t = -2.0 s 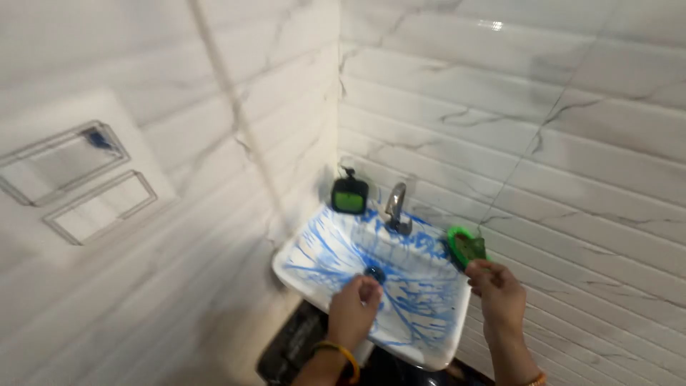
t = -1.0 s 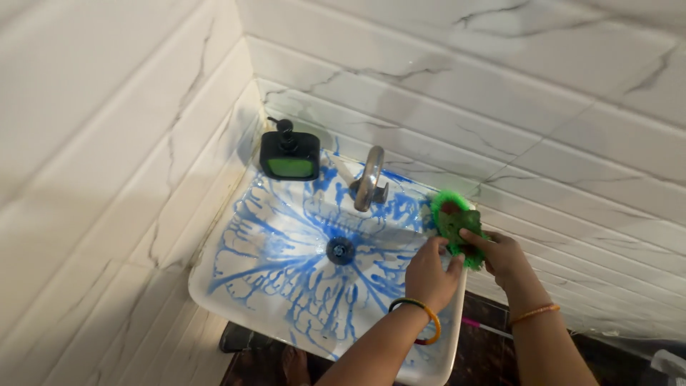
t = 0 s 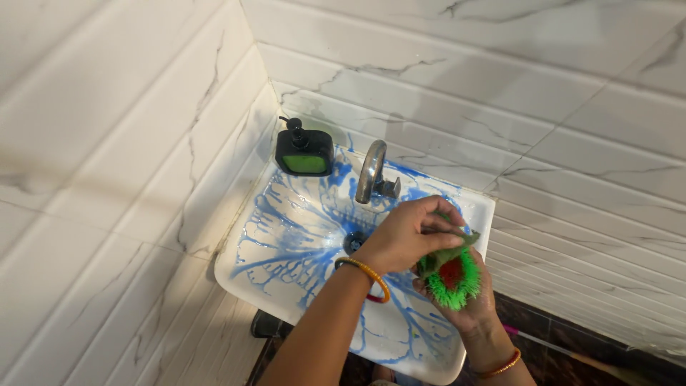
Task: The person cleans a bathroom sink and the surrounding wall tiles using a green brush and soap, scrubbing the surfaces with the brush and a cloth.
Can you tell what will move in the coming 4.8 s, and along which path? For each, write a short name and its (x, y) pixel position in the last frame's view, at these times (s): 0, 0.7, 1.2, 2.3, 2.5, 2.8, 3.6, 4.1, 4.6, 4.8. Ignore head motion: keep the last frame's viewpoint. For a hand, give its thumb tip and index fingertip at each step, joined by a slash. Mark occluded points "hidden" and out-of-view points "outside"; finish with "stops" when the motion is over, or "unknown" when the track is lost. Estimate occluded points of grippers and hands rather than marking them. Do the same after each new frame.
green scrub brush with black back: (450, 272) (428, 259) (388, 258) (356, 245) (351, 241) (352, 237) (446, 253) (449, 202) (424, 189) (446, 210)
dark green scouring pad: (447, 250) (429, 245) (389, 242) (358, 237) (350, 227) (352, 223) (447, 234) hidden hidden hidden
left hand: (461, 242)/(463, 223) (423, 249)/(425, 230) (382, 234)/(381, 219) (394, 215)/(396, 193) (372, 228)/(385, 203) (378, 227)/(394, 206) (377, 234)/(373, 232) (369, 272)/(366, 270) (367, 270)/(365, 268) (373, 268)/(369, 267)
right hand: (469, 243)/(436, 238) (452, 241)/(419, 235) (409, 239)/(383, 233) (387, 236)/(363, 235) (388, 238)/(363, 237) (389, 235)/(362, 235) (476, 242)/(448, 231) (429, 220)/(440, 196) (431, 211)/(439, 187) (438, 228)/(436, 200)

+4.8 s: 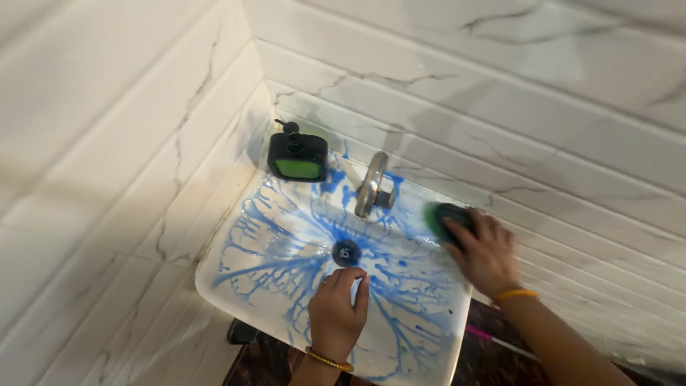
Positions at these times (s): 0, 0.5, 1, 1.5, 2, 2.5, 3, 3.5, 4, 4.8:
green scrub brush with black back: (451, 223) (444, 205) (426, 193) (433, 219) (448, 215) (464, 205) (425, 206) (453, 312) (456, 283) (438, 275)
left hand: (366, 277)/(362, 275) (410, 265)/(406, 251) (405, 282)/(402, 268) (390, 307)/(385, 292) (387, 310)/(381, 295) (432, 298)/(423, 290) (423, 316)/(408, 310) (428, 324)/(400, 323) (424, 320)/(396, 317) (416, 325)/(383, 331)
right hand: (433, 240)/(433, 212) (438, 230)/(442, 202) (427, 219)/(428, 190) (440, 242)/(440, 211) (446, 234)/(442, 205) (464, 227)/(455, 201) (439, 229)/(424, 206) (470, 318)/(443, 297) (468, 296)/(440, 276) (446, 288)/(423, 270)

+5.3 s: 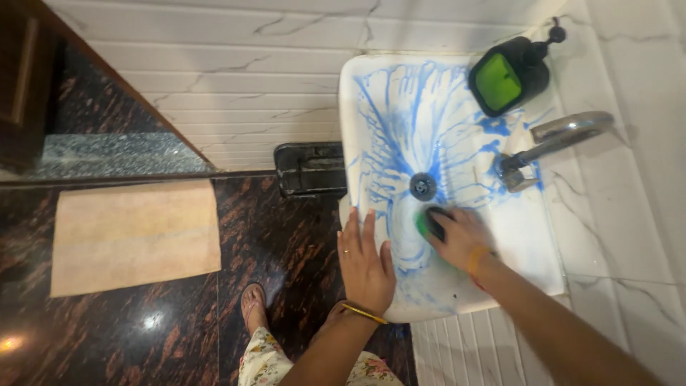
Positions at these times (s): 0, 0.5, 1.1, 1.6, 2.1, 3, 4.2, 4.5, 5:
green scrub brush with black back: (434, 224) (439, 272) (494, 281) (478, 280) (461, 278) (457, 272) (414, 210) (404, 226) (413, 203)
left hand: (385, 241)/(370, 212) (382, 235)/(364, 208) (391, 238)/(371, 209) (388, 236)/(368, 208) (387, 233)/(368, 205) (382, 230)/(361, 201) (375, 227)/(353, 200) stops
right hand: (435, 244)/(437, 221) (446, 296)/(431, 264) (514, 302)/(474, 269) (507, 298)/(454, 277) (488, 295)/(445, 281) (475, 287)/(437, 283) (399, 229)/(410, 208) (394, 243)/(400, 225) (401, 212)/(415, 193)

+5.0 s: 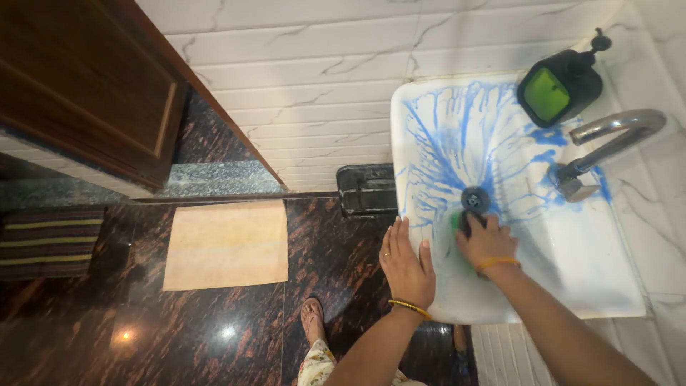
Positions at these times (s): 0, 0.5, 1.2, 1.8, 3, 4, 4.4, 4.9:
green scrub brush with black back: (468, 226) (460, 220) (456, 285) (412, 238) (404, 156) (403, 150) (421, 247) (405, 219)
left hand: (425, 242)/(404, 221) (417, 241)/(403, 220) (394, 244)/(399, 219) (372, 231)/(386, 207) (412, 128)/(421, 127) (407, 123)/(423, 111) (412, 119)/(419, 115) (416, 116)/(416, 118)
right hand: (457, 235)/(470, 216) (446, 227)/(465, 211) (441, 286)/(461, 271) (399, 248)/(426, 227) (391, 153)/(412, 147) (388, 153)/(413, 153) (407, 231)/(427, 248) (383, 208)/(413, 217)

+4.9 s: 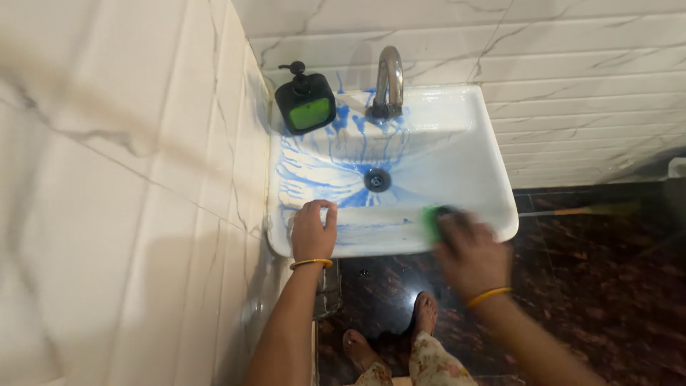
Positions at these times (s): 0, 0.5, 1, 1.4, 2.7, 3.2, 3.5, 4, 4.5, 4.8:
green scrub brush with black back: (445, 225) (430, 225) (455, 220) (437, 226) (422, 225) (399, 234) (388, 228) (447, 230) (466, 254) (386, 254)
left hand: (333, 207)/(328, 208) (324, 202)/(321, 202) (348, 204)/(330, 198) (351, 204)/(332, 199) (351, 206)/(329, 199) (350, 206)/(329, 200) (346, 205)/(328, 200) (343, 206)/(331, 203) (331, 211)/(321, 206) (327, 209)/(319, 208)
right hand: (434, 244)/(441, 217) (423, 254)/(427, 215) (459, 235)/(435, 217) (451, 233)/(416, 224) (442, 228)/(408, 232) (415, 243)/(384, 234) (387, 250)/(383, 223) (426, 242)/(453, 234) (456, 259)/(477, 271) (417, 258)/(413, 237)

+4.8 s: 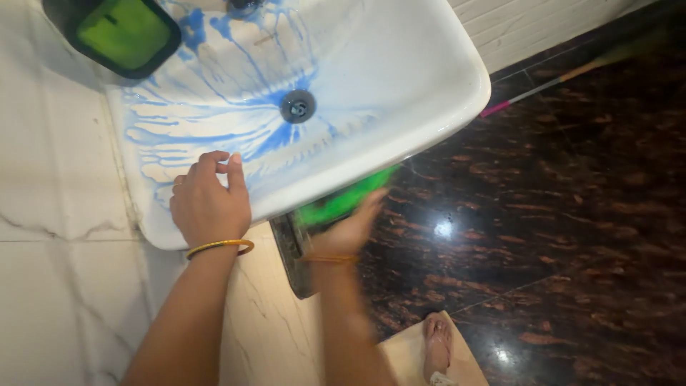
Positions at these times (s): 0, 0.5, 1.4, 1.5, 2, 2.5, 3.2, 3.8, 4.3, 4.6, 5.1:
green scrub brush with black back: (345, 199) (376, 188) (426, 156) (506, 97) (488, 57) (476, 38) outside outside (310, 18) (365, 34) (380, 13)
dark green scouring pad: hidden hidden hidden hidden hidden hidden hidden hidden hidden (349, 29) (365, 3)
left hand: (236, 158)/(225, 159) (240, 158)/(232, 147) (279, 167)/(260, 150) (279, 168)/(260, 151) (317, 152)/(290, 131) (386, 125)/(357, 109) (395, 129)/(355, 102) (293, 135)/(264, 117) (268, 138)/(246, 126) (266, 138)/(246, 131) (270, 137)/(250, 130)
right hand: (388, 192)/(380, 163) (367, 190)/(412, 193) (395, 158)/(453, 157) (487, 99)/(536, 79) (473, 49)/(482, 42) (456, 38)/(472, 18) outside outside (337, 54)/(302, 23) (373, 67)/(340, 65) (381, 44)/(343, 48)

